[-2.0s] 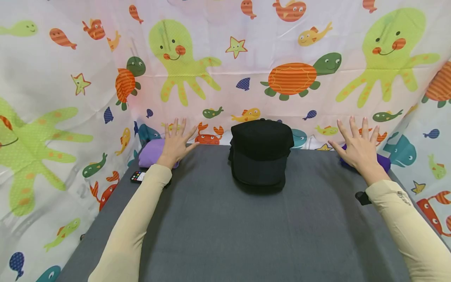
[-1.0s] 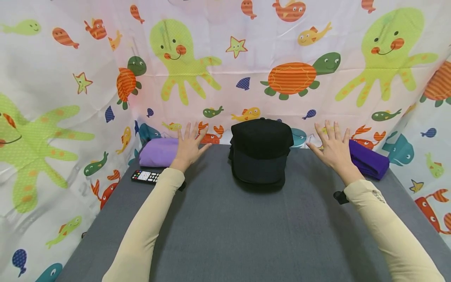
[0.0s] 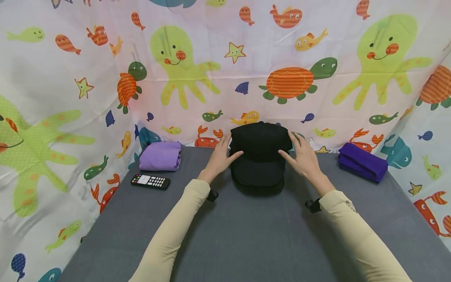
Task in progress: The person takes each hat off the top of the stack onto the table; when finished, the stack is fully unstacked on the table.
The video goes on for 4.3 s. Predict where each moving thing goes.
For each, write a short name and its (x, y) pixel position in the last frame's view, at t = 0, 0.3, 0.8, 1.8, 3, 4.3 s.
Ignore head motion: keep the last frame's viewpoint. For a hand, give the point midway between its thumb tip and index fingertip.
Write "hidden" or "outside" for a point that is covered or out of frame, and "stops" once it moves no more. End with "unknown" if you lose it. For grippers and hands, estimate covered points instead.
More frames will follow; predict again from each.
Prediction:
plain black cap: (260, 143) (260, 142) (260, 142) (255, 142) (219, 167) (204, 186)
left hand: (237, 142) (240, 142) (241, 142) (235, 143) (201, 163) (191, 186)
right hand: (284, 141) (281, 143) (280, 143) (275, 143) (240, 164) (221, 187)

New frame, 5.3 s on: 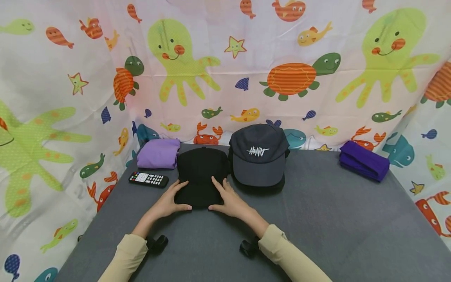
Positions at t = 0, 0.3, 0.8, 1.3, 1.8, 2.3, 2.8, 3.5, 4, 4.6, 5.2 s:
plain black cap: (202, 177) (202, 172) (203, 166) stops
gray HEART cap: (259, 154) (259, 154) (259, 154) (259, 154) (259, 154) (259, 154) (259, 154) (259, 154) (259, 155) (262, 154) (273, 154)
left hand: (192, 193) (193, 187) (192, 180) unknown
right hand: (213, 191) (212, 189) (212, 182) (213, 178) (215, 181) (217, 181) (231, 175) (266, 163) (274, 164) (280, 163) (292, 163)

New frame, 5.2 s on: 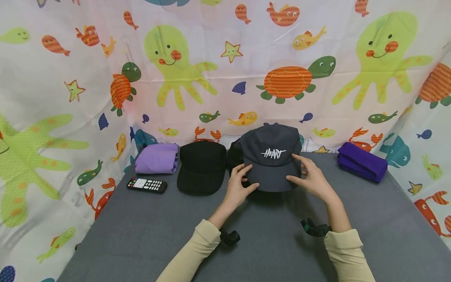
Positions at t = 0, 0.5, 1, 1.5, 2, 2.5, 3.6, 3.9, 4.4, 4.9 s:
gray HEART cap: (271, 157) (287, 157) (301, 158) (321, 163) (319, 168) (315, 170) (312, 163) stops
left hand: (257, 173) (272, 174) (286, 176) (305, 182) (304, 184) (303, 188) (302, 180) (304, 183) (306, 187) (301, 186)
right hand: (290, 165) (307, 164) (322, 165) (343, 171) (339, 177) (335, 178) (327, 180) (327, 179) (327, 177) (316, 172)

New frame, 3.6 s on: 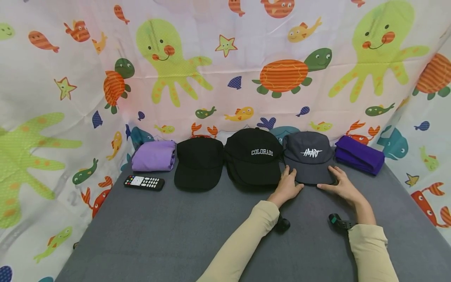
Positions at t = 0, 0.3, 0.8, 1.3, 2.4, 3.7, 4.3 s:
left hand: (299, 175) (302, 178) (304, 181) (298, 181) (265, 169) (247, 164) (245, 163)
right hand: (324, 174) (325, 174) (325, 172) (313, 166) (277, 163) stops

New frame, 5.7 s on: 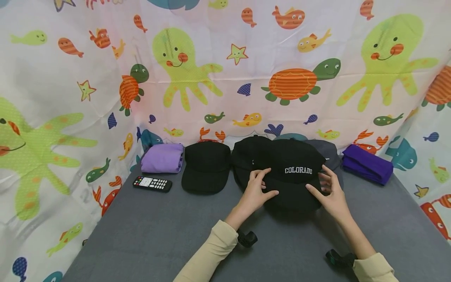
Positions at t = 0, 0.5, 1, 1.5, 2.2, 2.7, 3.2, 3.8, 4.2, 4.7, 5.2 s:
black COLORADO cap: (292, 174) (307, 183) (326, 197) (345, 214) (376, 234) (390, 241) (380, 231) (380, 223) stops
left hand: (276, 179) (286, 187) (302, 199) (320, 217) (348, 240) (366, 248) (360, 237) (358, 224) (351, 220) (342, 220) (322, 212)
right hand: (316, 175) (333, 187) (353, 198) (377, 214) (416, 235) unknown

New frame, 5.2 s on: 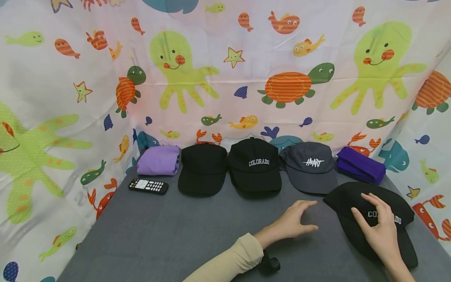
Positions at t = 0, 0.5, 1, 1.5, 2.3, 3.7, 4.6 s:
left hand: (318, 213) (295, 205) (279, 196) (265, 190) (242, 177) (243, 174) (236, 180)
right hand: (357, 200) (331, 196) (308, 190) (288, 184) (275, 173) (275, 170) (275, 174)

